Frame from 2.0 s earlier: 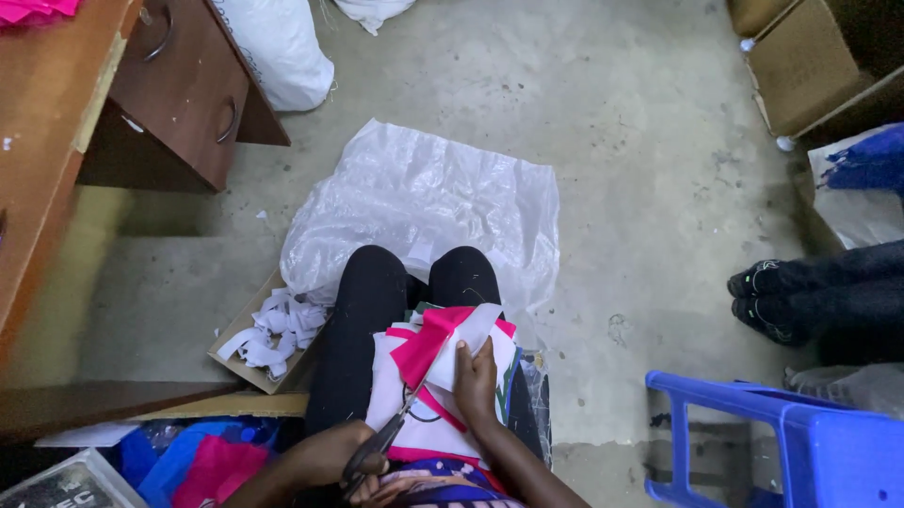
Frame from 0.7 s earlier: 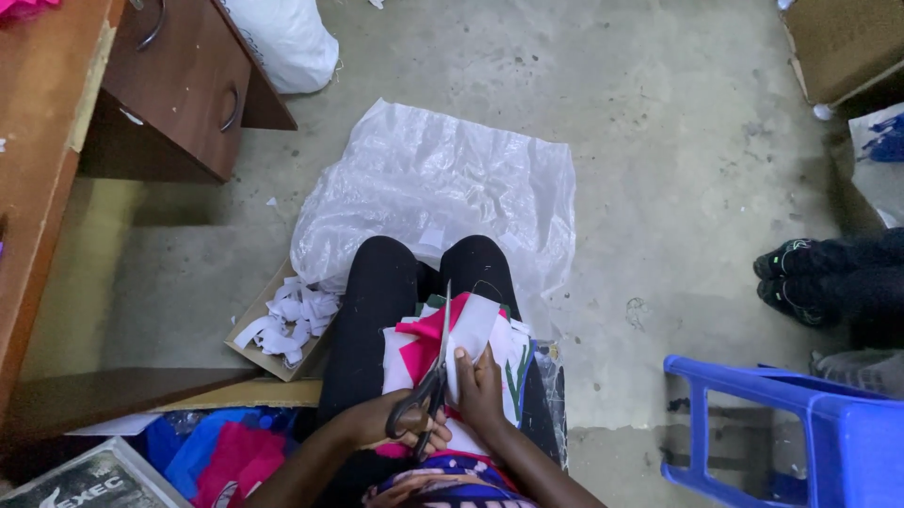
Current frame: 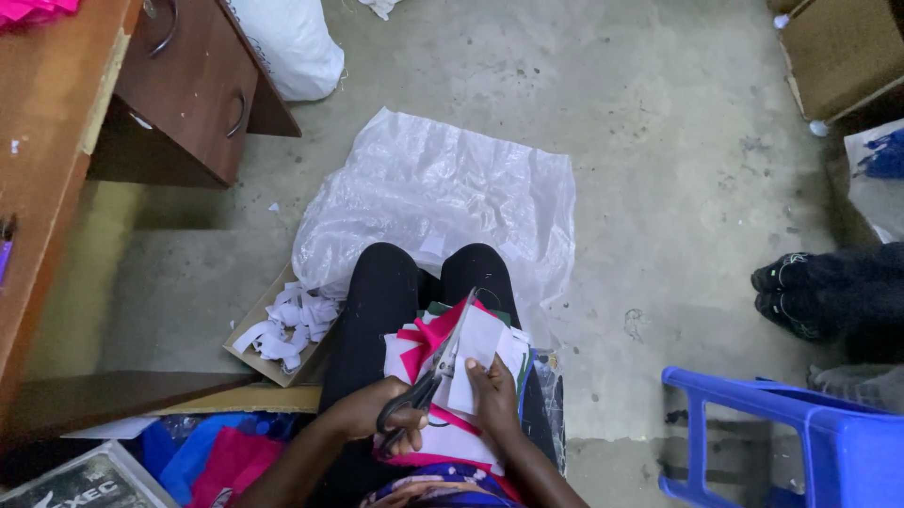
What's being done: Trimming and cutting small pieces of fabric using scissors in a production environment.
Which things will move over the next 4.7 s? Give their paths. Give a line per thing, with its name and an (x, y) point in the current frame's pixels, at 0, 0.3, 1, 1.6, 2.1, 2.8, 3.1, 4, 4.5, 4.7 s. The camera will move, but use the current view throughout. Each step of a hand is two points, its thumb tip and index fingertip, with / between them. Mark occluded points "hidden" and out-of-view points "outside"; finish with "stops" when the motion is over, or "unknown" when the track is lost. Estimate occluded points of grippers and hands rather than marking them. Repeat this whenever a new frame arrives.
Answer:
large black-handled scissors: (432, 377) (401, 318) (396, 279) (450, 320) (360, 452) (386, 420) (396, 410) (459, 303) (395, 272) (413, 310)
pink logo fabric piece with white backing: (456, 353) (457, 356) (456, 337) (452, 367) (450, 363) (449, 367) (441, 362) (444, 372) (454, 328) (451, 354)
bunch of white backing offcuts: hidden (487, 392) (493, 393) (479, 411) (480, 409) (476, 413) (474, 415) (474, 425) (501, 402) (500, 408)
left hand: (433, 417)/(419, 441) (401, 353)/(396, 356) (425, 305)/(416, 299) (458, 361)/(442, 352) (321, 501)/(319, 504) (375, 453)/(366, 466) (388, 445)/(382, 460) (447, 339)/(440, 327) (427, 307)/(416, 300) (435, 352)/(426, 343)
right hand: (470, 360)/(467, 345) (482, 371)/(476, 388) (499, 356)/(488, 356) (458, 354)/(477, 370) (451, 368)/(469, 372) (440, 378)/(458, 347) (435, 384)/(461, 344) (460, 376)/(456, 406) (489, 378)/(484, 363) (492, 369)/(485, 366)

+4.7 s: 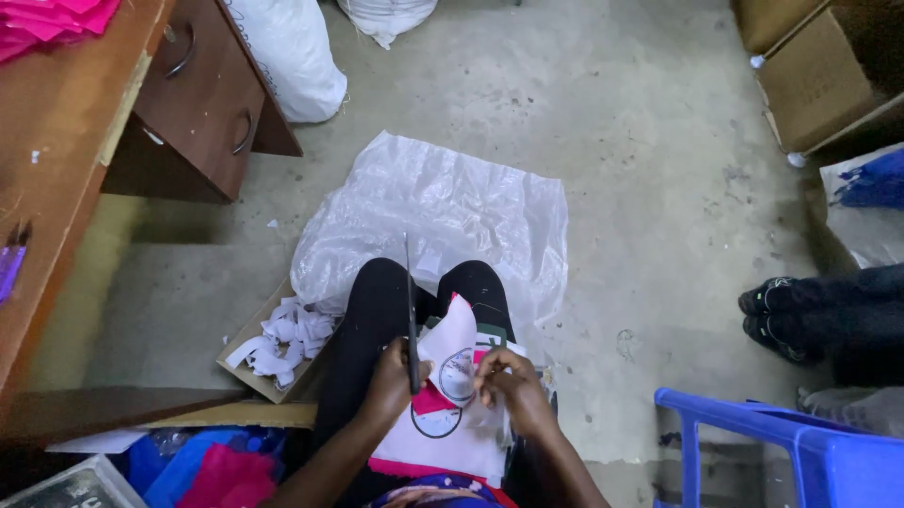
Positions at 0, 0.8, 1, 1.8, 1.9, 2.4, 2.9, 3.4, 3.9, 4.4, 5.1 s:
large black-handled scissors: (411, 322) (418, 322) (380, 323) (404, 419) (407, 415) (421, 380) (420, 373) (422, 271) (379, 303) (449, 342) (405, 351)
pink logo fabric piece with white backing: (448, 364) (436, 358) (433, 358) (437, 354) (436, 354) (429, 350) (422, 348) (427, 360) (447, 353) (442, 361) (434, 347)
bunch of white backing offcuts: (496, 416) (462, 412) (460, 407) (455, 411) (455, 411) (452, 413) (452, 413) (450, 403) (492, 405) (456, 408) (470, 408)
left hand: (432, 363)/(424, 354) (425, 361)/(427, 351) (396, 367)/(394, 365) (407, 461)/(403, 474) (407, 462)/(404, 473) (422, 420)/(430, 430) (423, 406)/(431, 413) (423, 309)/(408, 307) (419, 330)/(412, 326) (434, 362)/(420, 362) (412, 398)/(415, 391)
right hand: (488, 378)/(481, 374) (434, 354)/(432, 371) (441, 352)/(442, 362) (446, 350)/(448, 368) (445, 350)/(445, 368) (440, 359)/(441, 381) (436, 366)/(442, 391) (458, 373)/(435, 382) (470, 366)/(500, 385) (445, 358)/(430, 363) (437, 359)/(432, 370)

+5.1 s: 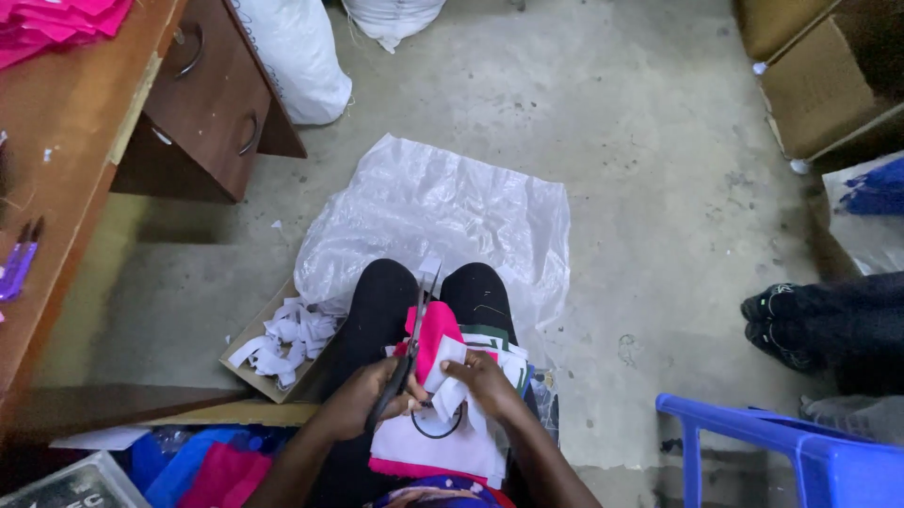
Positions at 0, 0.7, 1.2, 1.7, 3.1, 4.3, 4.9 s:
large black-handled scissors: (410, 353) (351, 435) (381, 393) (386, 386) (348, 315) (401, 325) (433, 315)
pink logo fabric piece with white backing: (438, 350) (432, 350) (428, 345) (422, 338) (390, 354) hidden hidden
bunch of white backing offcuts: (473, 411) (469, 397) (463, 400) (451, 406) (410, 421) (488, 419) (468, 441)
left hand: (417, 400)/(419, 393) (341, 471)/(338, 483) (352, 435)/(344, 442) (363, 430)/(353, 436) (350, 361)/(346, 371) (381, 365)/(380, 343) (414, 354)/(413, 337)
right hand: (441, 361)/(436, 373) (437, 348)/(445, 363) (429, 354)/(432, 369) (420, 358)/(415, 364) (390, 373)/(393, 349) (469, 390)/(482, 382) (454, 405)/(444, 408)

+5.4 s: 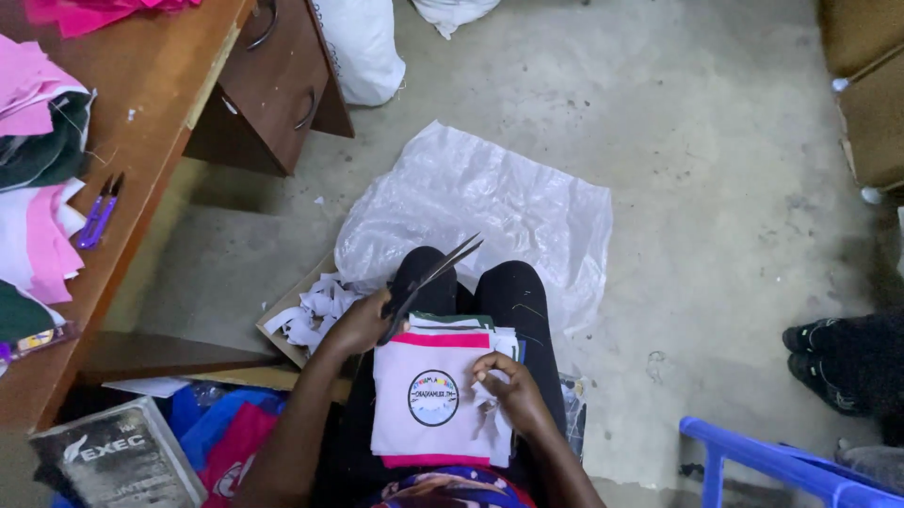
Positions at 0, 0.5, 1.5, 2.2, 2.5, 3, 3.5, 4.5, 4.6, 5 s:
large black-handled scissors: (417, 284) (387, 300) (476, 335) (360, 446) (360, 433) (372, 432) (388, 414) (407, 394) (409, 391) (416, 376)
pink logo fabric piece with white backing: (434, 397) (428, 384) (455, 357) (464, 351) (464, 354) (468, 355) (459, 360) (452, 363) stops
bunch of white backing offcuts: (489, 409) (455, 442) (461, 413) (481, 418) (482, 419) (483, 420) (480, 424) (470, 433) (469, 434) (465, 438)
left hand: (412, 324)/(403, 311) (392, 335)/(380, 328) (453, 365)/(454, 356) (344, 482)/(337, 491) (338, 470)/(331, 480) (365, 464)/(356, 476) (371, 456)/(360, 465) (389, 434)/(387, 448) (398, 431)/(394, 448) (406, 416)/(398, 427)
right hand: (478, 372)/(476, 376) (419, 394)/(425, 407) (452, 345)/(444, 375) (455, 357)/(460, 366) (454, 357)/(457, 368) (456, 357)/(457, 366) (443, 370)/(451, 380) (430, 388)/(457, 394) (428, 389)/(443, 400) (424, 395)/(440, 402)

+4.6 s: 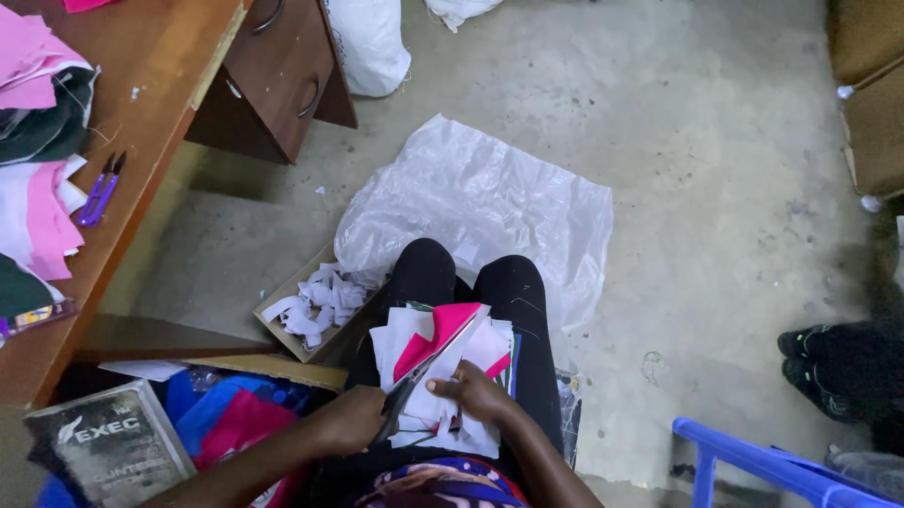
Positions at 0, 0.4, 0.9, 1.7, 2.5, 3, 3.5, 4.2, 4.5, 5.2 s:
large black-handled scissors: (410, 381) (416, 366) (441, 256) (383, 252) (446, 308) (462, 322) (444, 319) (392, 334) (368, 439) (382, 416)
pink logo fabric piece with white backing: (452, 356) (453, 355) (440, 351) (446, 317) (454, 355) stops
bunch of white backing offcuts: (468, 425) (463, 429) (445, 407) (506, 396) (467, 406) (457, 408) (464, 406) (476, 415) stops
left hand: (398, 420)/(394, 437) (406, 406)/(398, 416) (438, 290)/(429, 290) (416, 282)/(407, 276) (440, 354)/(434, 343) (462, 354)/(464, 346) (444, 364)/(433, 348) (397, 379)/(382, 372) (362, 474)/(355, 488) (372, 448)/(365, 464)
right hand: (427, 380)/(443, 390) (423, 386)/(439, 393) (459, 396)/(421, 385) (503, 380)/(516, 376) (443, 363)/(443, 361) (457, 343)/(450, 380) (453, 353)/(442, 373) (455, 359)/(455, 360) (450, 354)/(470, 348) (443, 363)/(470, 354)

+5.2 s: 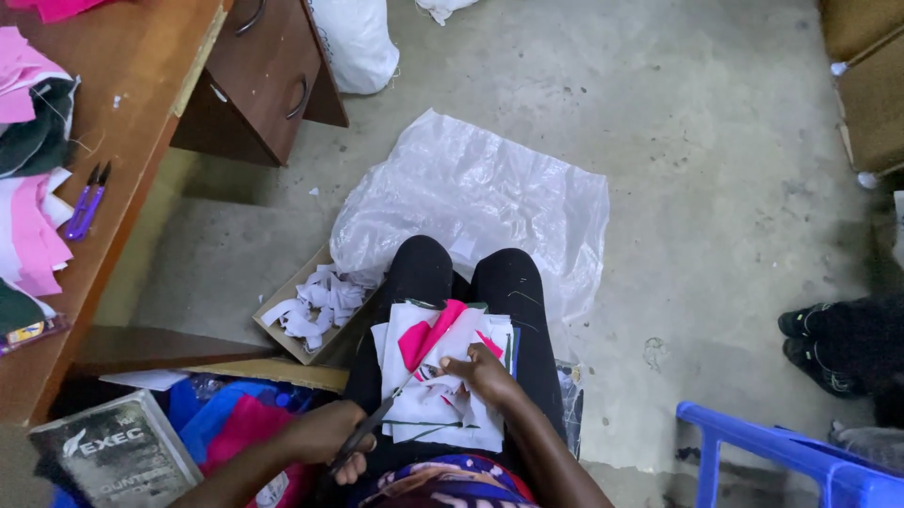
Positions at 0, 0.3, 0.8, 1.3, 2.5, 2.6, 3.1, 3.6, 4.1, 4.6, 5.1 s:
large black-handled scissors: (381, 413) (388, 405) (402, 386) (404, 369) (416, 315) (417, 315) (440, 317) (419, 333) (356, 443) (389, 402) (401, 384)
left hand: (373, 446)/(366, 462) (380, 438)/(373, 463) (396, 422)/(390, 437) (405, 397)/(394, 417) (403, 350)/(396, 338) (406, 354)/(400, 345) (438, 358)/(444, 344) (420, 368)/(418, 365) (343, 479)/(325, 492) (376, 444)/(372, 451) (394, 425)/(389, 435)
right hand: (441, 358)/(468, 347) (433, 367)/(445, 375) (429, 376)/(432, 380) (429, 381)/(440, 386) (476, 362)/(476, 349) (449, 361)/(441, 355) (429, 359)/(425, 362) (449, 344)/(454, 339) (447, 347)/(460, 340) (434, 354)/(437, 361) (428, 373)/(446, 350)

